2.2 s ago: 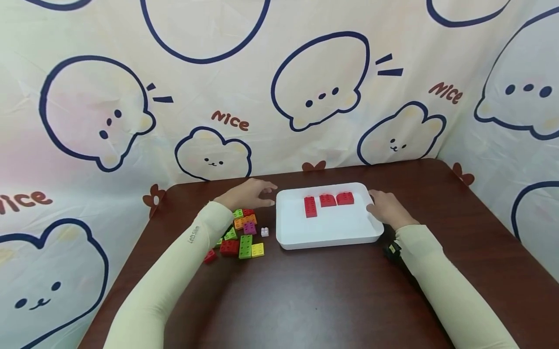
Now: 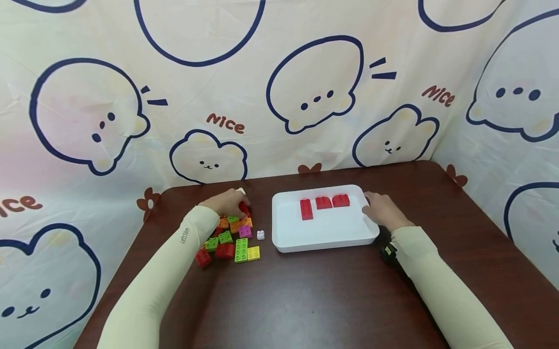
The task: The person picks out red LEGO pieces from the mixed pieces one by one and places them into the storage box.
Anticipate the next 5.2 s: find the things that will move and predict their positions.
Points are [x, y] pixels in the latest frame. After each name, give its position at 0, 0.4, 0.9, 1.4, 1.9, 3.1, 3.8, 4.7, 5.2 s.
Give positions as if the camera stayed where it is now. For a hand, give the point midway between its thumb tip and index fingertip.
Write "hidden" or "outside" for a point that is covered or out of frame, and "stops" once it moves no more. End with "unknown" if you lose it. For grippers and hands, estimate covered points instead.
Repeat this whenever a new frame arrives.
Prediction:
red rectangular LEGO brick: [245, 208] [245, 209] [246, 207] [252, 203] [258, 201] [277, 201] [287, 206] [291, 212] [290, 212]
left hand: [242, 213] [242, 214] [244, 210] [251, 206] [257, 204] [277, 203] [287, 209] [289, 215] [288, 215]

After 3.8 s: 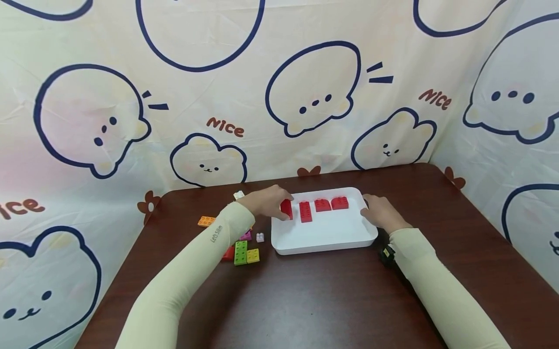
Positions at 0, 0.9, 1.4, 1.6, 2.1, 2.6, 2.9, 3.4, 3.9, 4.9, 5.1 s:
left hand: [286, 211] [288, 217] [287, 217] [287, 217] [288, 216] [289, 211] [283, 209] [268, 209] [254, 213] [222, 222] [218, 226]

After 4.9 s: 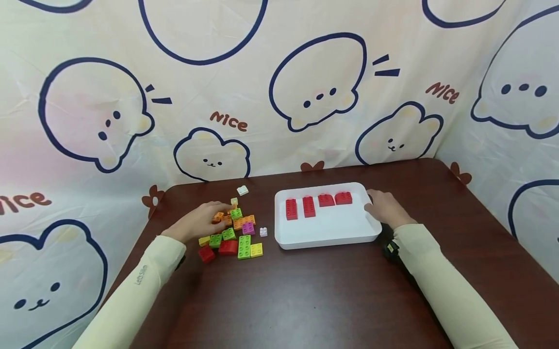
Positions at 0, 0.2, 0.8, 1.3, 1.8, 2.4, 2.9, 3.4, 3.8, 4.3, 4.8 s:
red sloped LEGO brick: [213, 227] [213, 227] [213, 227] [214, 227] [216, 227] [214, 227] [214, 228] [214, 228] [218, 221] [231, 216] [252, 211]
left hand: [225, 218] [222, 221] [216, 231] [216, 230] [217, 231] [216, 232] [214, 233] [212, 232] [218, 224] [231, 219] [251, 215]

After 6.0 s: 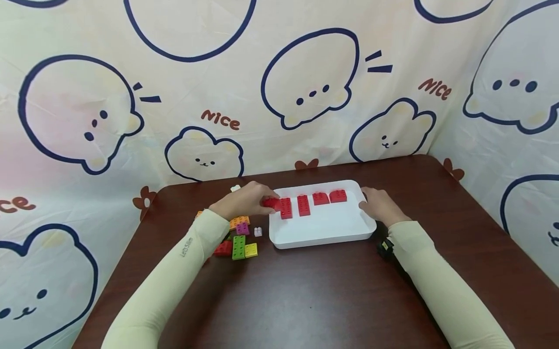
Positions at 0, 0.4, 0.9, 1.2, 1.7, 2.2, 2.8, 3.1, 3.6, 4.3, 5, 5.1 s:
red sloped LEGO brick: [273, 204] [290, 202] [303, 204] [311, 205] [320, 205] [324, 209] stops
left hand: [272, 207] [290, 206] [303, 209] [309, 209] [319, 208] [321, 212] [321, 212] [320, 209] [308, 203] [265, 203] [239, 221] [237, 223]

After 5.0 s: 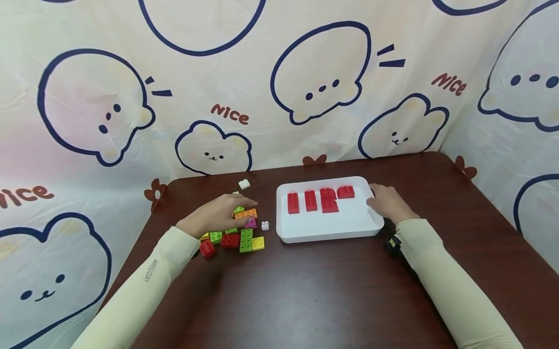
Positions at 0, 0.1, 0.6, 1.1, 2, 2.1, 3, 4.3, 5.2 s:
red sloped LEGO brick: [230, 240] [230, 240] [230, 240] [231, 241] [231, 242] [231, 242] [234, 232] [270, 213] [310, 196]
left hand: [247, 215] [244, 218] [233, 232] [228, 243] [228, 245] [228, 245] [233, 236] [269, 217] [308, 199]

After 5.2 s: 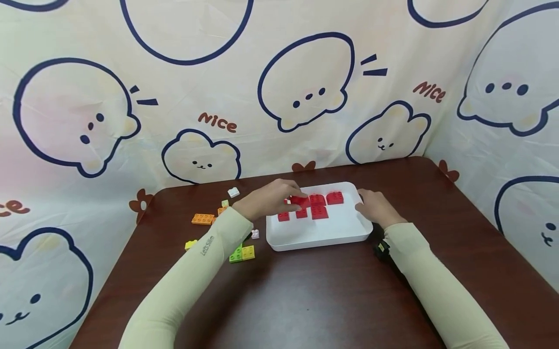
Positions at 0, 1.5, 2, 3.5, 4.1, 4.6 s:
red sloped LEGO brick: [300, 202] [333, 203] [338, 208] stops
left hand: [297, 205] [330, 208] [333, 211] [333, 209] [320, 205] [298, 204]

